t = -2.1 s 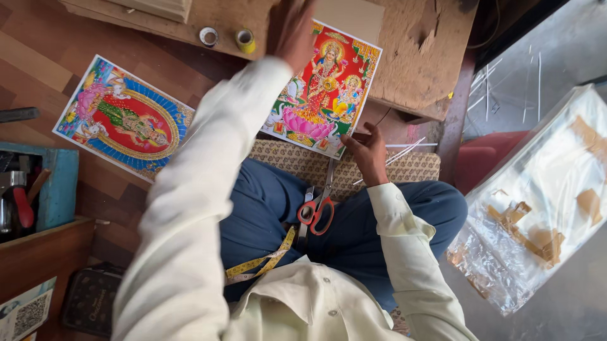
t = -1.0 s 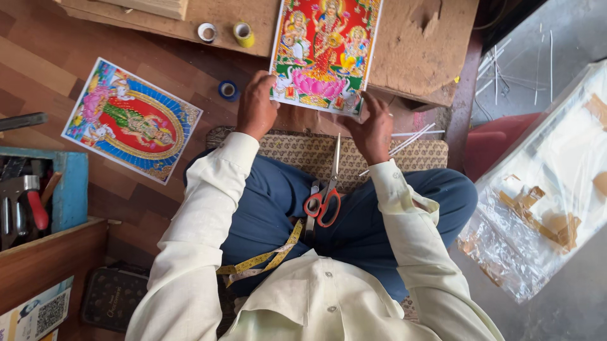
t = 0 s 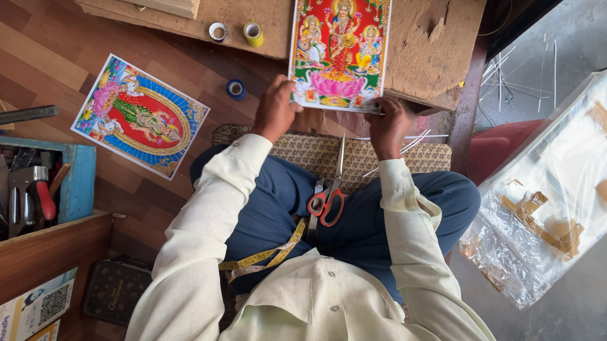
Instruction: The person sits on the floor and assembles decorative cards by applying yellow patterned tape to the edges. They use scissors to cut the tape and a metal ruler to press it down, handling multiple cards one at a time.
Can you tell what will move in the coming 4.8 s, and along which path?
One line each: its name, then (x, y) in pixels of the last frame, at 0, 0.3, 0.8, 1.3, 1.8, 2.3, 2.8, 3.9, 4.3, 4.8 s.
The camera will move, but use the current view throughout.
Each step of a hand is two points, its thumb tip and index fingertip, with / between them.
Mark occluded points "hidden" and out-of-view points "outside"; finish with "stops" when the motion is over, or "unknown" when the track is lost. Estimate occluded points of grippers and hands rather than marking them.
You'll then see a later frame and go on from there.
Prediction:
clear plastic sheet: hidden hidden hidden hidden hidden hidden hidden hidden (547, 286) (477, 251)
left hand: (297, 106)/(296, 85) (303, 109)/(301, 90) (303, 109)/(299, 85) (299, 111)/(298, 84) (408, 179)/(420, 164) (454, 231)/(468, 226) (488, 261)/(495, 259) (509, 274)/(522, 269) (471, 242)/(482, 214) (396, 257)/(396, 216)
right hand: (366, 116)/(374, 99) (371, 116)/(383, 99) (372, 113)/(380, 98) (363, 114)/(384, 94) (478, 266)/(473, 269) (473, 266)/(471, 270) (453, 241)/(465, 239) (460, 228)/(468, 229) (493, 258)/(507, 274) (473, 272)/(488, 251)

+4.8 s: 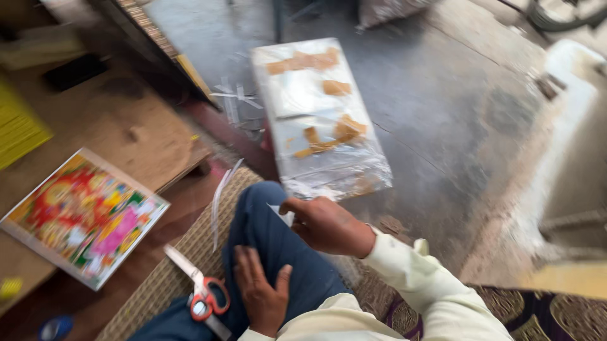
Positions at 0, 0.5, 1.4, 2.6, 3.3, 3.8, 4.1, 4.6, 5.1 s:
red goddess picture card on backing board: (87, 218) (87, 218) (87, 218) (87, 218) (100, 222) (111, 229) (109, 225) stops
clear plastic sheet: (283, 214) (100, 127) (110, 185) (111, 213) (118, 215) (126, 222) (124, 219) (119, 218) (118, 219)
left hand: (288, 267)/(253, 247) (141, 260)/(154, 244) (80, 255)/(36, 216) (84, 252)/(72, 245) (125, 259)/(83, 256) (118, 271)/(93, 258) (123, 268)/(102, 258) (132, 266)/(79, 259) (137, 267)/(90, 263)
right hand: (299, 225)/(286, 206) (163, 85)/(151, 71) (187, 205)/(174, 202) (161, 185)/(157, 177) (179, 203)/(168, 180) (183, 207)/(166, 194) (184, 207)/(172, 191) (181, 209)/(171, 193) (180, 211)/(168, 192)

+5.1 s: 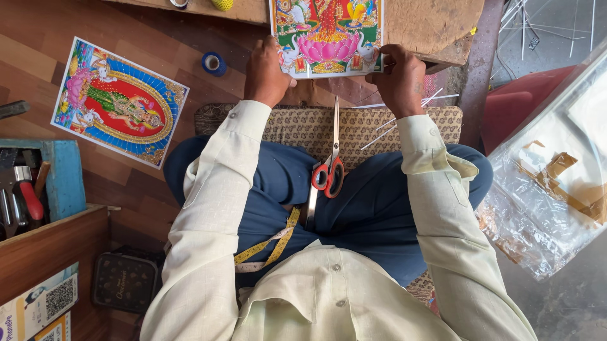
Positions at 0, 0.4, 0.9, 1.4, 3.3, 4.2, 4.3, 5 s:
left hand: (294, 82)/(273, 39) (298, 81)/(278, 42) (294, 82)/(269, 26) (297, 79)/(277, 31) (286, 34)/(271, 1) (286, 77)/(280, 71) (286, 77)/(279, 72) (291, 73)/(284, 71)
right hand: (367, 79)/(380, 52) (372, 74)/(387, 49) (379, 84)/(402, 47) (375, 75)/(389, 48) (386, 48)/(404, 31) (391, 61)/(388, 56) (391, 61)/(388, 56) (383, 60)/(383, 57)

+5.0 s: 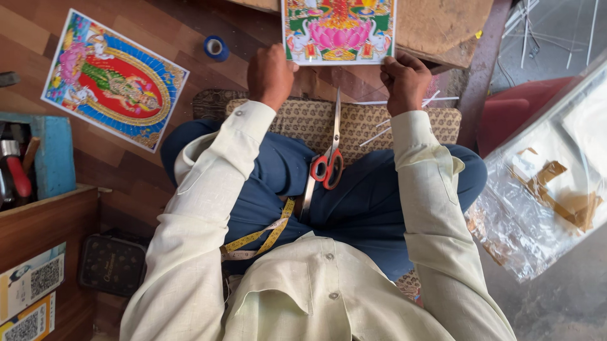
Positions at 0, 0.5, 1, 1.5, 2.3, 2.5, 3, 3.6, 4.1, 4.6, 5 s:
red goddess picture card on backing board: (340, 22) (336, 4) (337, 27) stops
clear plastic sheet: (340, 24) (342, 6) hidden hidden hidden hidden hidden hidden hidden hidden hidden
yellow patterned tape roll: hidden outside (282, 29) (337, 76) (336, 91) (288, 88) (270, 83) (271, 80) (278, 80) stops
orange-handled scissors: (333, 152) (333, 152) (332, 151) (320, 154) stops
left hand: (295, 63)/(288, 61) (272, 13)/outside outside (330, 87)/(337, 75) (343, 105)/(331, 98) (309, 94)/(296, 92) (288, 77)/(274, 66) (288, 74)/(285, 74) stops
right hand: (389, 57)/(389, 54) (396, 53)/(397, 49) (329, 131)/(341, 116) (355, 93)/(350, 85) (348, 90)/(348, 92) (385, 75)/(385, 83) (397, 75)/(393, 81) (397, 72)/(394, 78) (399, 69)/(399, 78) stops

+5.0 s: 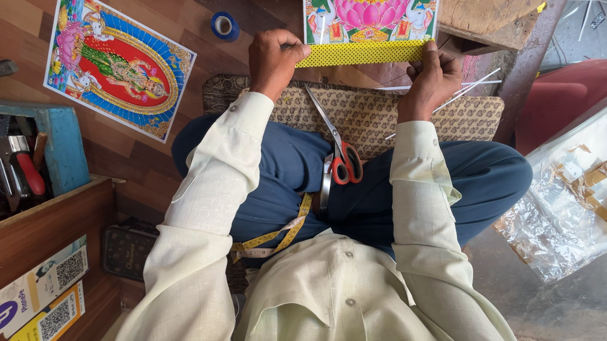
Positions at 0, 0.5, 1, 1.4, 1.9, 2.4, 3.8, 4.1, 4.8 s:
yellow patterned tape roll: (295, 55) (297, 58) (302, 56) (305, 55) (328, 38) (333, 37) (323, 42) stops
orange-handled scissors: (340, 147) (340, 147) (340, 147) (340, 147) (340, 147) (340, 147) (334, 102) stops
left hand: (307, 48)/(300, 47) (310, 46)/(304, 46) (315, 42)/(311, 43) (317, 43)/(311, 42) (336, 27)/(329, 25) (333, 22)/outside (321, 27)/outside stops
right hand: (435, 43)/(433, 56) (433, 47)/(438, 49) (319, 78)/(324, 45) (387, 71)/(425, 32) (428, 41)/(441, 15) (419, 50)/(441, 24) (333, 109)/(323, 107) (328, 108)/(322, 100) (329, 106)/(320, 100)

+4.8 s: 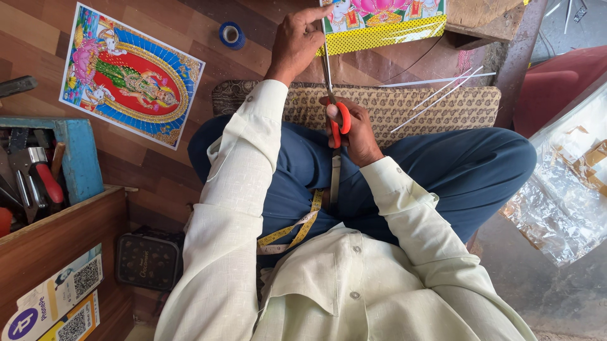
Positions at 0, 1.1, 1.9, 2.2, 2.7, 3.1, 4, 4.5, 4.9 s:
red goddess picture card on backing board: (384, 10) (384, 10) (384, 10) (384, 10) outside outside outside outside outside
yellow patterned tape roll: (319, 47) (318, 48) (307, 9) outside hidden hidden outside stops
orange-handled scissors: (333, 99) (333, 101) (367, 117) (366, 126) stops
left hand: (318, 33)/(332, 4) (316, 34)/(329, 5) (319, 31)/(330, 7) outside (336, 2)/outside (368, 35)/(354, 5) (332, 31)/outside (376, 14)/(381, 16) (432, 40)/(419, 26)
right hand: (330, 105)/(321, 102) (324, 109)/(322, 98) (373, 144)/(369, 111) (383, 133)/(372, 126) (408, 29)/outside (401, 36)/(418, 4) (435, 27)/outside (407, 72)/(392, 47) (465, 41)/(463, 36)

